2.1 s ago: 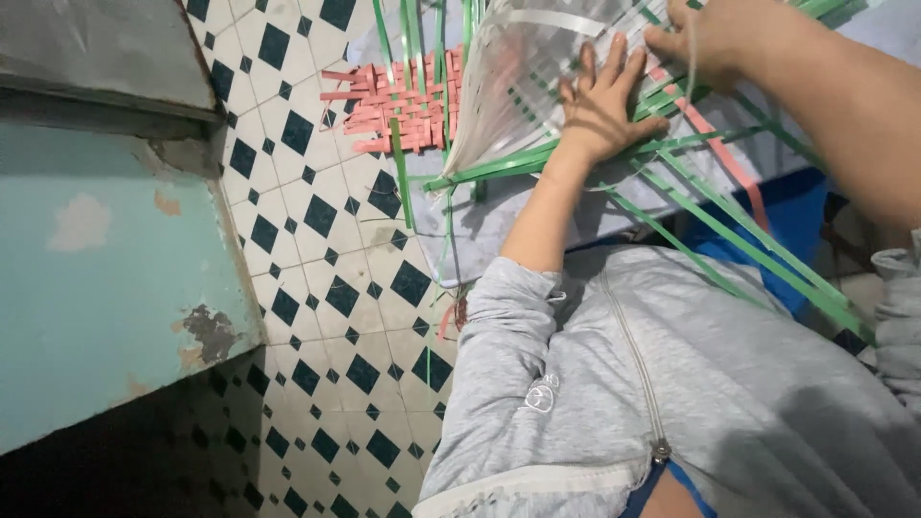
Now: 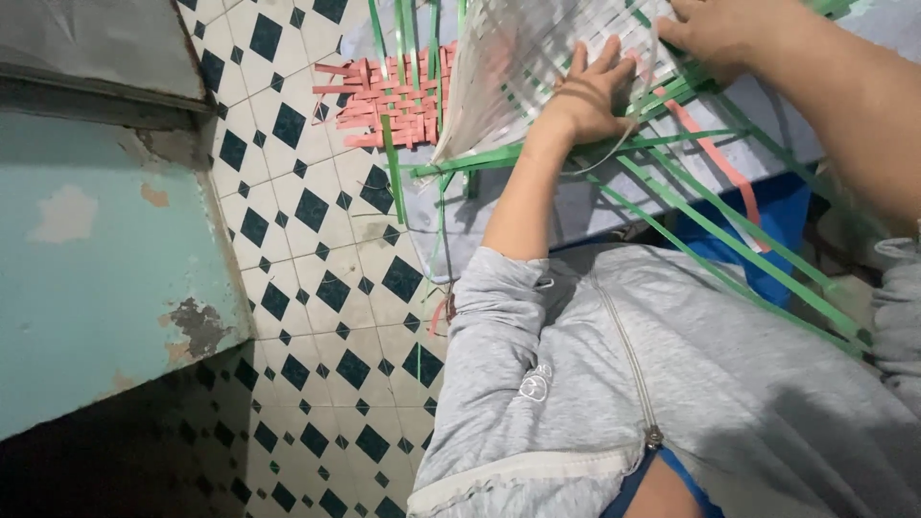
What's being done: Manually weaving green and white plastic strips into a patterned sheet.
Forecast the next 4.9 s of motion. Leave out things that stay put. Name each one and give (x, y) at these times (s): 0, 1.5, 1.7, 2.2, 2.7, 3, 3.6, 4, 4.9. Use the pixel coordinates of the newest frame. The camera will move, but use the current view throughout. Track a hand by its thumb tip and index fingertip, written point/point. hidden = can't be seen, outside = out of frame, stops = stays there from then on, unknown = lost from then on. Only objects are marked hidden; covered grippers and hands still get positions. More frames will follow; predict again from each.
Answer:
green and white woven plastic sheet: (576, 60) (594, 37) stops

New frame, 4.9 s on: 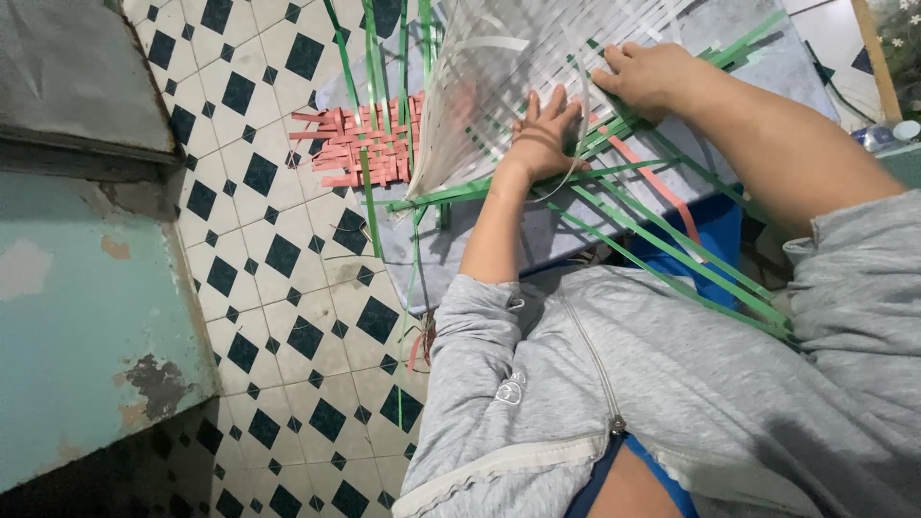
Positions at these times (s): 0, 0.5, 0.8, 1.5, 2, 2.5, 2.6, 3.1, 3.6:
left hand: (589, 169)/(579, 102) (589, 170)/(579, 102) (588, 169)/(579, 102) (588, 166)/(579, 100) (576, 162)/(583, 104) (578, 160)/(583, 106) (581, 158)/(584, 105) (607, 149)/(583, 107) (602, 148)/(580, 107)
right hand: (647, 102)/(594, 70) (653, 103)/(593, 70) (647, 103)/(594, 70) (648, 108)/(591, 68) (664, 110)/(595, 68) (667, 121)/(594, 68) (666, 118)/(598, 69) (657, 103)/(596, 64) (686, 95)/(603, 71)

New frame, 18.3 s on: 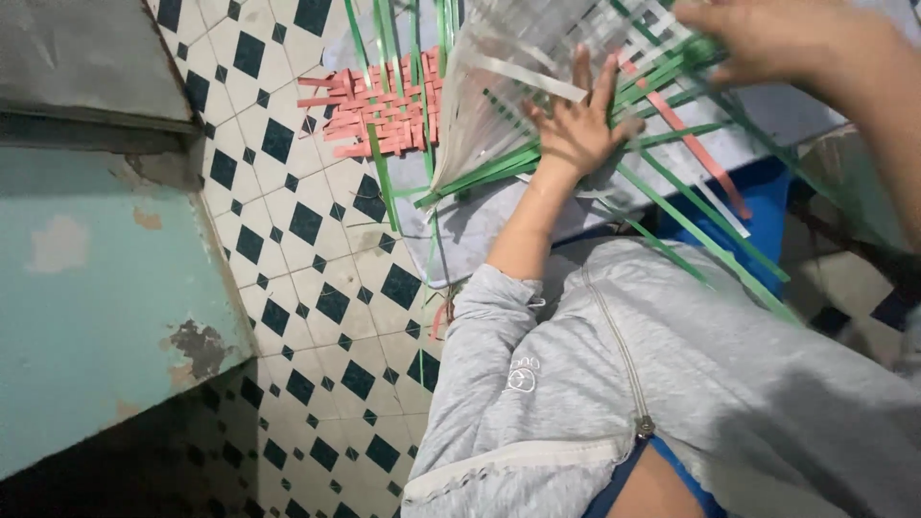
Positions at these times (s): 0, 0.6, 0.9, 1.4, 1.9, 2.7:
green and white woven plastic sheet: (576, 72) (569, 61) (562, 76) (563, 75) (565, 73) (557, 60)
left hand: (643, 126)/(611, 59) (598, 109)/(588, 73) (612, 132)/(581, 87) (613, 124)/(595, 66) (614, 128)/(592, 66) (616, 128)/(592, 74)
right hand: (717, 84)/(680, 7) (670, 150)/(643, 125) (669, 140)/(661, 127) (664, 157)/(644, 116) (658, 173)/(656, 116) (637, 169)/(660, 76)

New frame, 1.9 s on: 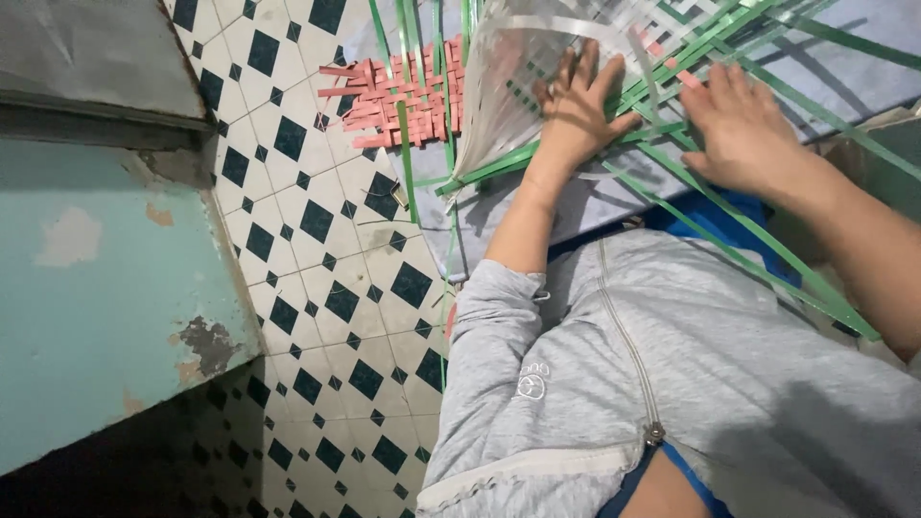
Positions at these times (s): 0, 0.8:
right hand: (687, 163)/(686, 104) (668, 156)/(693, 61)

